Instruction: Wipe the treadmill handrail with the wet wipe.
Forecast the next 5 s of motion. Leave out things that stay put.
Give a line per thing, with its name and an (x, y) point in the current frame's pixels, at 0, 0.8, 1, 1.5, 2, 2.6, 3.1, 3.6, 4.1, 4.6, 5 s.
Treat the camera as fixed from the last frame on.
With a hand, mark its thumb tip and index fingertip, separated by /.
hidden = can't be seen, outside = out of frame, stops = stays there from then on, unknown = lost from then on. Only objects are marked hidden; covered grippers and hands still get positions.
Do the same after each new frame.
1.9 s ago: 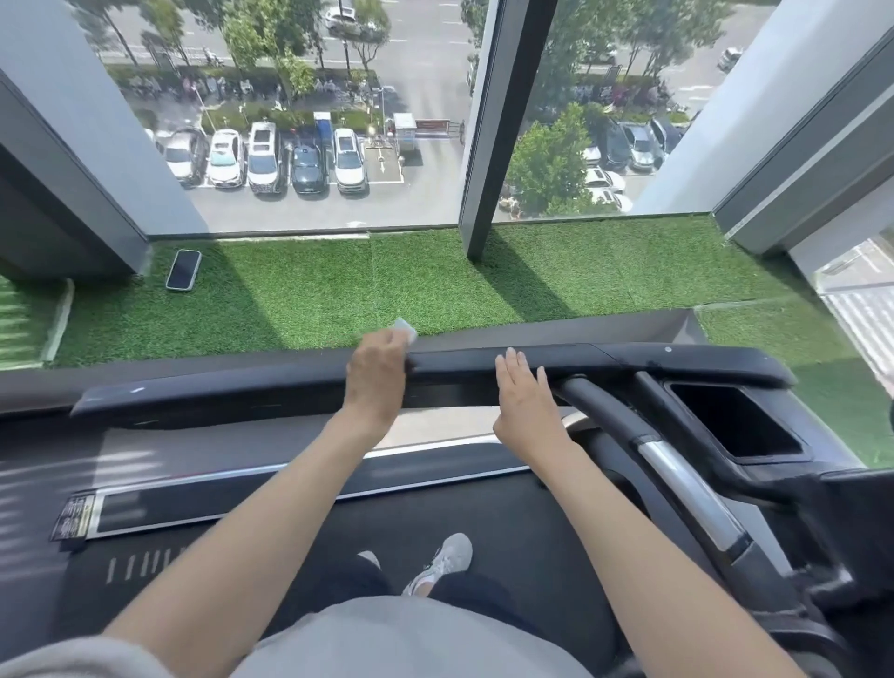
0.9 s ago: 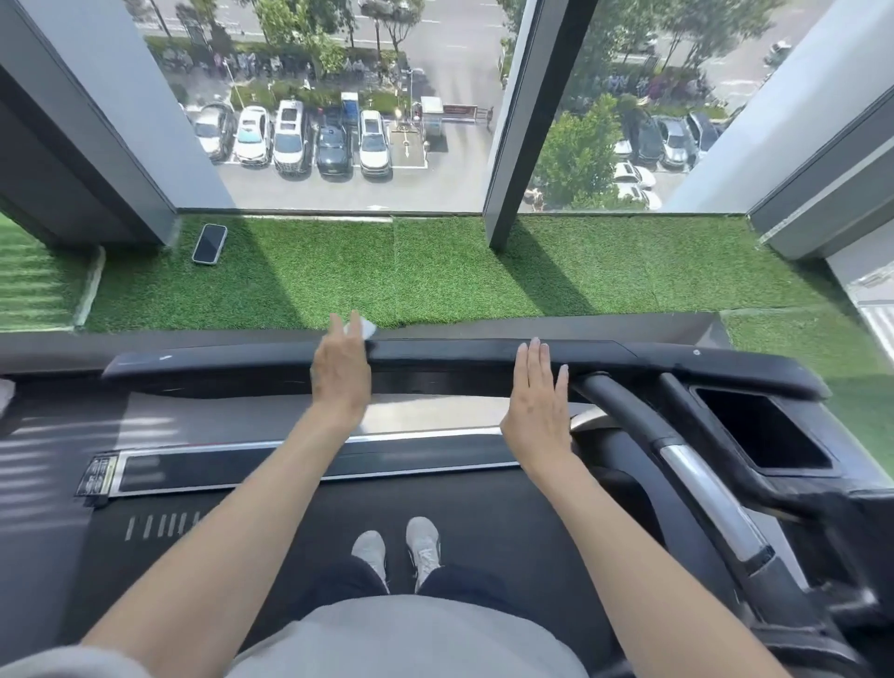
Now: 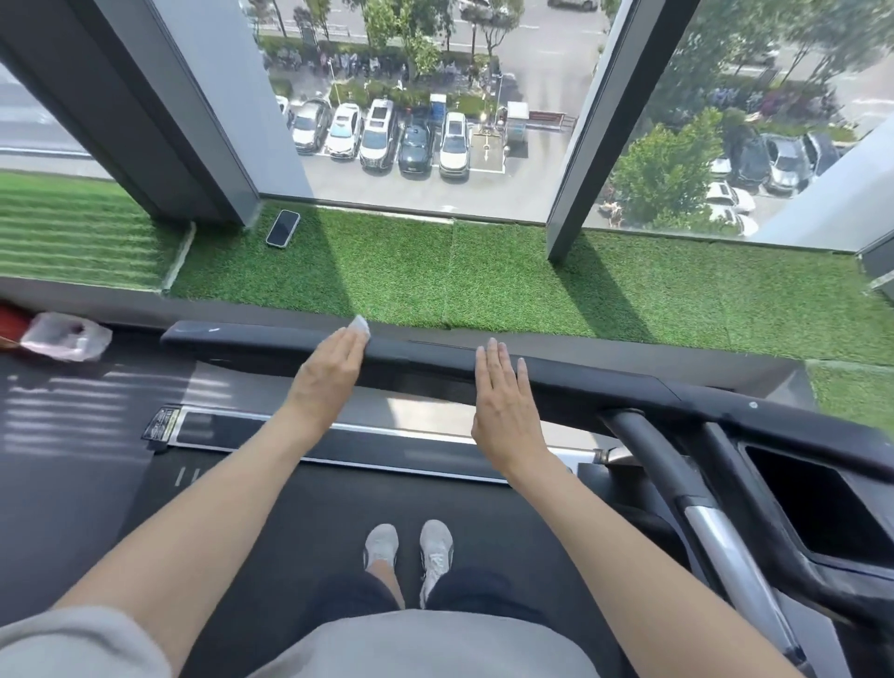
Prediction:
white wet wipe: (359, 327) (385, 331) (342, 332) (324, 337) (326, 332) (270, 326) (233, 319) (226, 321) (182, 342) (166, 340) (155, 339)
left hand: (322, 375)/(350, 333) (361, 353)/(387, 338) (313, 363)/(340, 337) (297, 364)/(326, 347) (306, 357)/(333, 349) (243, 355)/(274, 332) (212, 348)/(235, 323) (201, 347)/(224, 327) (142, 357)/(186, 327) (162, 337)/(188, 336) (154, 339)/(166, 331)
right hand: (497, 424)/(487, 364) (437, 394)/(428, 337) (414, 386)/(409, 326) (384, 390)/(373, 328) (399, 426)/(392, 366) (329, 368)/(318, 318) (278, 360)/(268, 314) (263, 360)/(257, 313) (157, 310)/(177, 291) (173, 332)/(178, 323) (221, 327)/(218, 314)

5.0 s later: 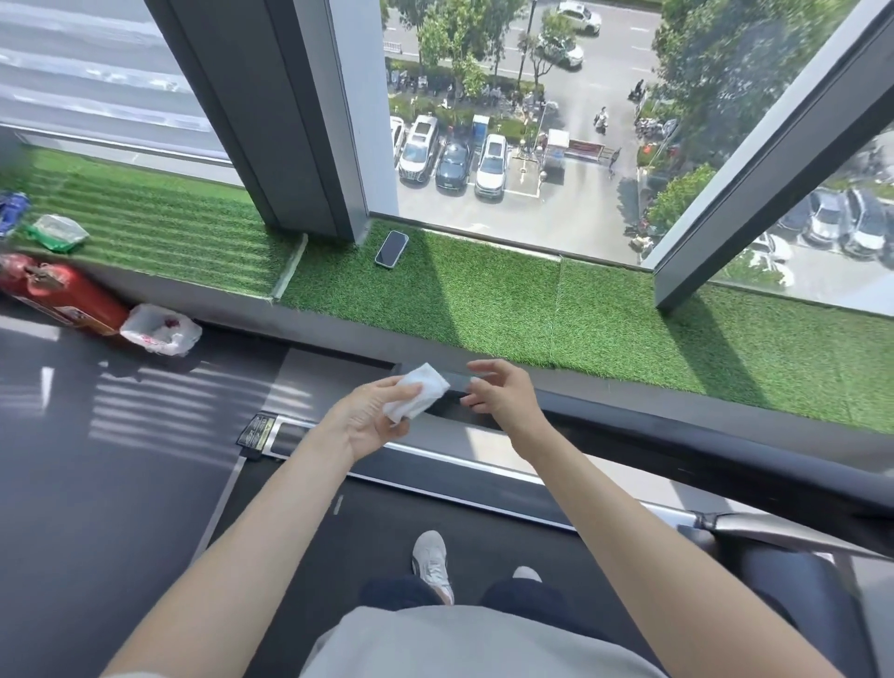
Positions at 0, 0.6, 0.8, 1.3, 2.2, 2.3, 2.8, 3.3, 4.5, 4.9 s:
white wet wipe: (418, 391) (424, 364) (425, 356) (519, 416) (696, 530) (751, 553) (833, 521) outside (858, 531) (876, 531)
left hand: (425, 394)/(422, 383) (381, 387)/(401, 379) (404, 368)/(418, 366) (405, 390)/(430, 370) (691, 520)/(692, 524) (728, 534)/(744, 547) (773, 507)/(755, 492) (828, 539)/(877, 543) (824, 554)/(875, 543) (838, 562)/(886, 540)
right hand: (474, 384)/(468, 369) (496, 408)/(491, 364) (494, 406)/(491, 363) (498, 415)/(492, 370) (816, 597)/(812, 553) (862, 622)/(879, 588) outside outside outside outside

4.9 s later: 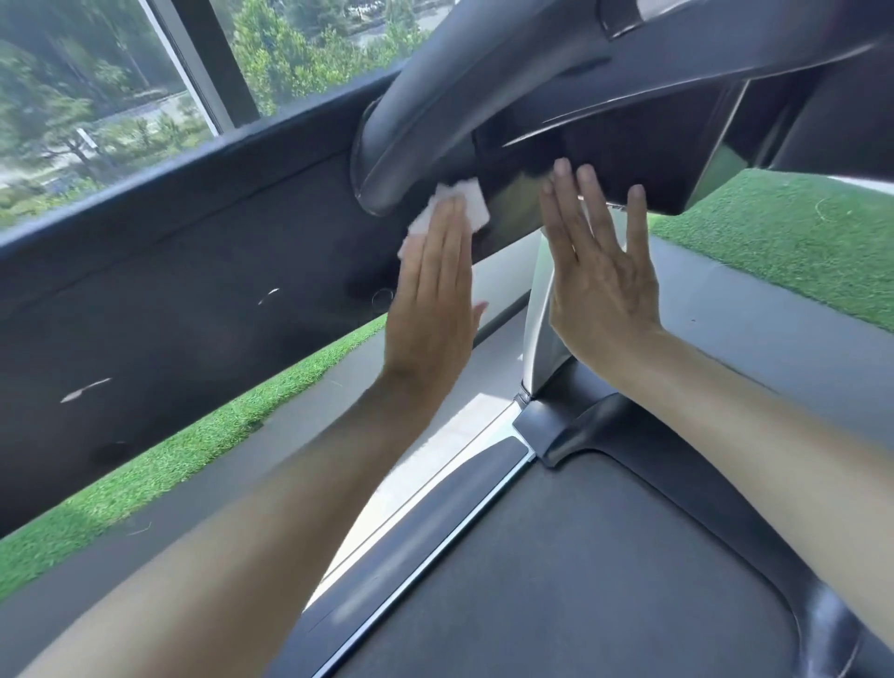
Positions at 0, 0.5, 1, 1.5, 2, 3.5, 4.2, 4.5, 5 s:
white wet wipe: (453, 211) (447, 224) (441, 236) (449, 216) (357, 306) (208, 310) (353, 214) (312, 200) (221, 168)
right hand: (587, 260)/(559, 170) (599, 254)/(591, 173) (610, 253)/(603, 165) (601, 273)/(591, 179) (510, 335)/(475, 233) (396, 144)/(343, 22) (423, 160)/(404, 49) unknown

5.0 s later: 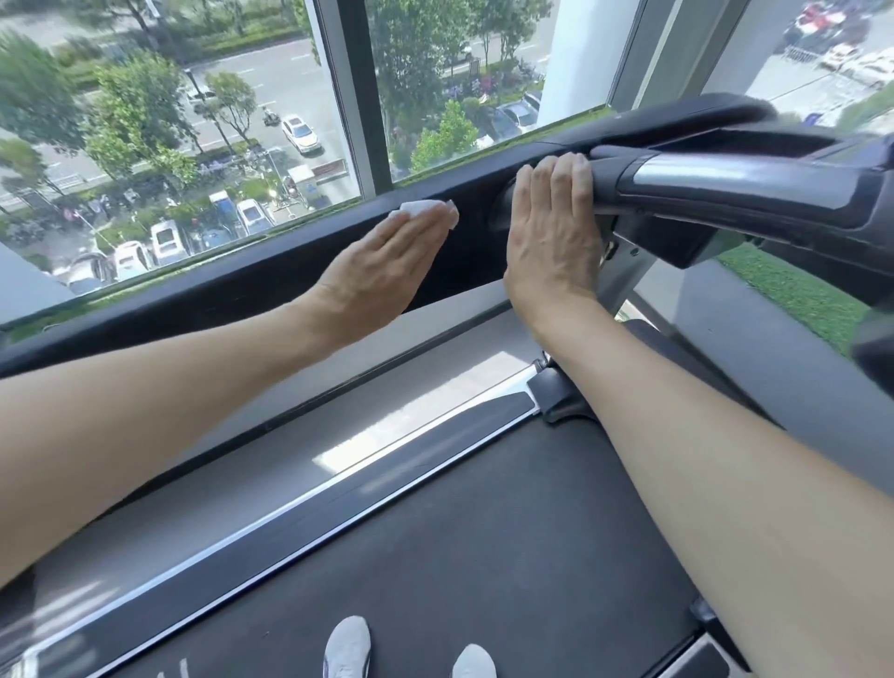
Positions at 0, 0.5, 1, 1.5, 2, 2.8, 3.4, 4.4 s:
white wet wipe: (430, 211) (493, 159) (439, 222) (353, 239) (330, 297) (441, 255) (408, 278) (247, 342)
left hand: (415, 254)/(449, 217) (479, 203)/(503, 183) (408, 248)/(433, 230) (326, 261)/(343, 256) (350, 319)/(332, 301) (429, 283)/(442, 270) (365, 322)/(393, 289) (266, 390)/(256, 347)
right hand: (536, 221)/(540, 163) (536, 210)/(553, 138) (527, 238)/(531, 168) (478, 295)/(466, 204) (468, 354)/(455, 272) (473, 369)/(470, 295) (454, 369)/(455, 286) (410, 378)/(384, 282)

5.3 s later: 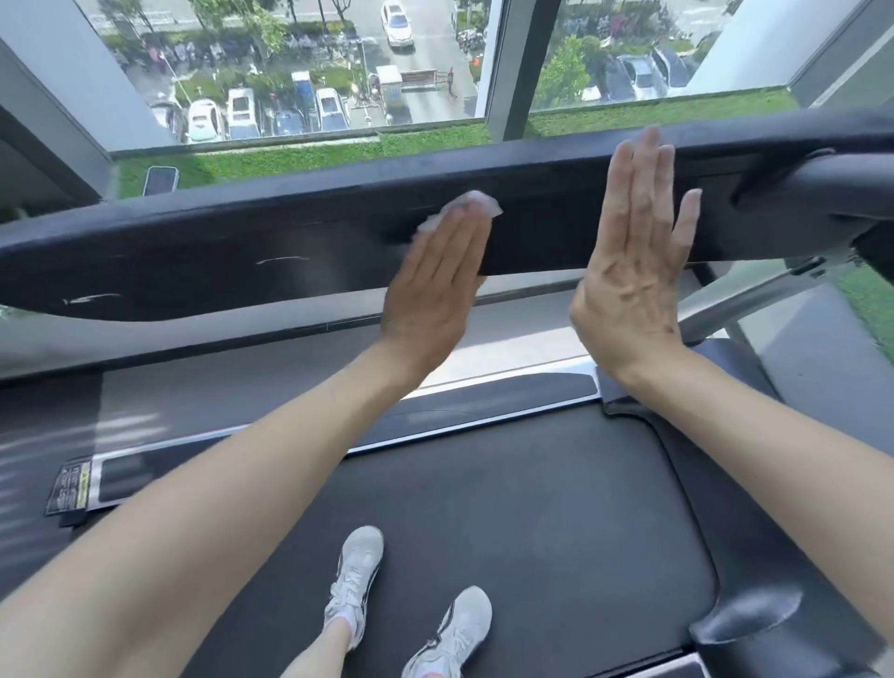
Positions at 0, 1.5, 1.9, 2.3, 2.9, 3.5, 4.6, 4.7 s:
white wet wipe: (468, 208) (193, 267) (149, 288) (93, 291) (100, 297) (135, 301) (80, 279) (42, 281)
left hand: (469, 264)/(474, 203) (271, 295)/(203, 244) (257, 339)/(150, 280) (227, 309)/(83, 285) (174, 323)/(41, 299) (113, 297)/(151, 278) (143, 296)/(37, 275) (90, 303)/outside
right hand: (623, 280)/(644, 143) (321, 246)/(254, 198) (289, 245)/(235, 185) (292, 237)/(221, 178) (291, 234)/(215, 185) (286, 235)/(218, 182) (298, 237)/(222, 184) (299, 238)/(219, 185)

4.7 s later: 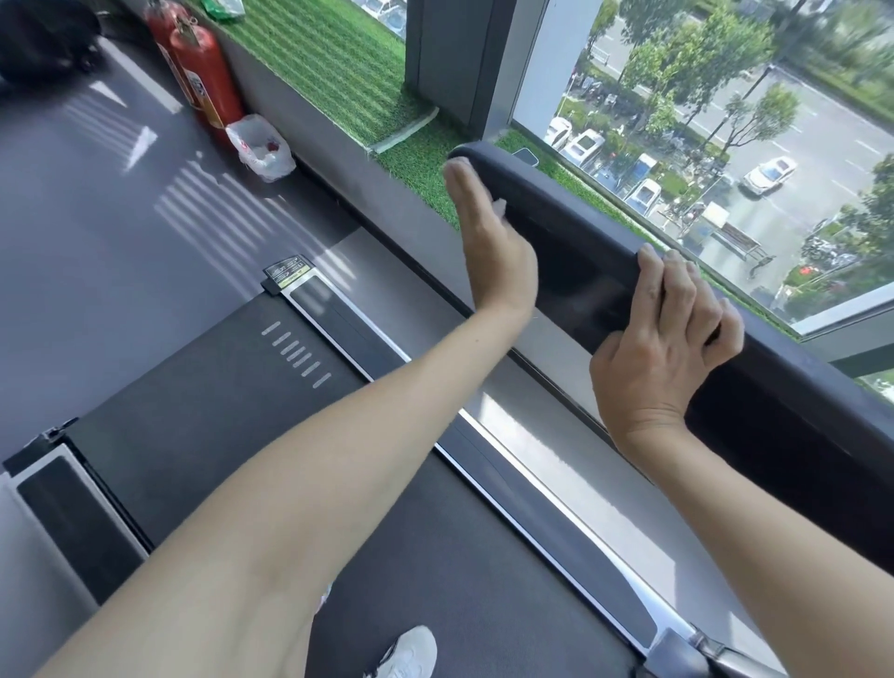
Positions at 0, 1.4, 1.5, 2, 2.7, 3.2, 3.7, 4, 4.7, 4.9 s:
white wet wipe: (485, 196) (558, 268) (564, 274) (612, 299) (593, 303) (580, 303) (687, 362) (662, 346) (720, 401) (582, 312)
right hand: (658, 326)/(664, 252) (711, 395)/(735, 287) (753, 429)/(792, 321) (819, 487)/(853, 381) (830, 470)/(847, 378) (857, 452)/(852, 374) (854, 451)/(855, 375) (887, 455)/(862, 377) (842, 449)/(875, 371) (863, 459)/(868, 374)

